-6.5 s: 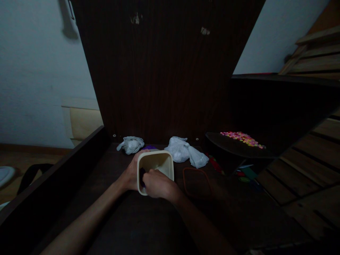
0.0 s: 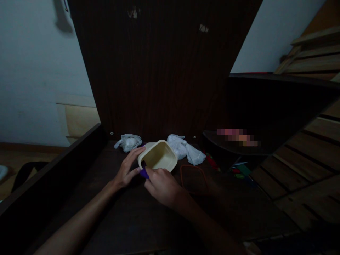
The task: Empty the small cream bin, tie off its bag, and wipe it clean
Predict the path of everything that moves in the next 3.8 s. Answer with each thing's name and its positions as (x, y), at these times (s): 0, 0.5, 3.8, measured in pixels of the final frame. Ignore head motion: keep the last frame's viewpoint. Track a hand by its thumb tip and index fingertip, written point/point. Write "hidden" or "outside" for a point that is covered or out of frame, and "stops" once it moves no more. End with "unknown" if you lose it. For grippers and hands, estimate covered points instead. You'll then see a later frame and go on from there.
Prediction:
small cream bin: (158, 159) (154, 164) (156, 173)
purple cloth: (144, 171) (136, 172) (141, 170)
left hand: (142, 171)/(145, 150) (146, 171)/(143, 150) (147, 185)/(147, 155)
right hand: (147, 180)/(145, 176) (132, 182)/(136, 170) (143, 183)/(142, 183)

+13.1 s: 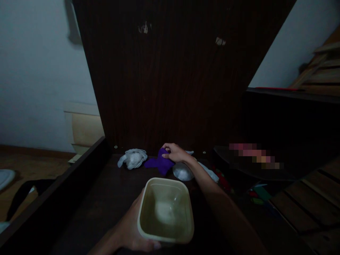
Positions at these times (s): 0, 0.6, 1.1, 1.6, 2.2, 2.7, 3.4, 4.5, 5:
small cream bin: (166, 211) (166, 212) (166, 205) (161, 199) (161, 190) (164, 189) stops
purple cloth: (164, 162) (155, 163) (159, 165) stops
white plastic bag: (133, 159) (133, 159) (133, 159) (133, 159) (133, 159) (133, 159) (135, 159) (148, 139) (163, 143)
left hand: (158, 253)/(156, 186) outside/(158, 188) (161, 236)/(154, 183) (156, 222)/(149, 184) (144, 196)/(143, 183) (147, 186)/(151, 179) (130, 155)/(130, 154) (143, 116)/(139, 117) (147, 144)/(148, 135)
right hand: (163, 156)/(160, 152) (163, 159)/(157, 155) (193, 185)/(189, 185) (203, 220)/(201, 200) (190, 224)/(186, 195) (177, 210)/(179, 190) (195, 200)/(185, 187) (156, 139)/(155, 141) (173, 123)/(170, 129)

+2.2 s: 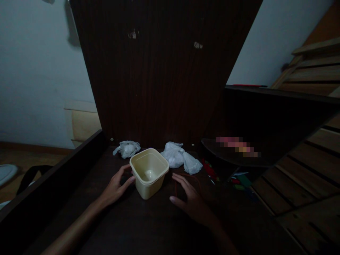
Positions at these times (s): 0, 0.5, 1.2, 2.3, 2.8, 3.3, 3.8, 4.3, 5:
white plastic bag: (127, 149) (127, 149) (129, 149) (139, 130) (152, 134) (146, 132) (149, 133) (147, 134) (146, 115)
left hand: (134, 177)/(134, 168) (137, 167)/(141, 164) (125, 146)/(125, 145) (132, 108)/(130, 110) (138, 134)/(139, 127) (131, 123)/(133, 123) (128, 123)/(127, 124) (128, 119)/(128, 122) (112, 92)/(121, 86)
right hand: (172, 198)/(171, 177) (162, 187)/(165, 173) (178, 180)/(170, 170) (146, 130)/(146, 132) (160, 115)/(158, 121) (161, 128)/(161, 128) (163, 122)/(164, 121) (173, 127)/(168, 124) (179, 108)/(176, 103)

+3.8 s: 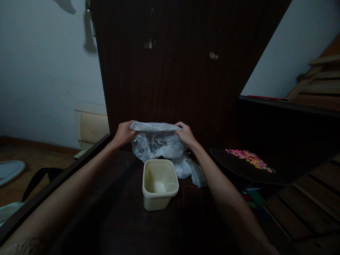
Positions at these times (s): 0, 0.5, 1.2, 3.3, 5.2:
white plastic bag: (157, 141) (155, 142) (158, 125) (155, 191) (155, 199)
left hand: (137, 129)/(136, 131) (137, 126)/(137, 129) (127, 102)/(136, 95) (149, 191)/(149, 193) (171, 186)/(168, 181)
right hand: (172, 130)/(173, 129) (182, 136)/(176, 132) (194, 120)/(191, 114) (150, 192)/(153, 189) (167, 206)/(163, 194)

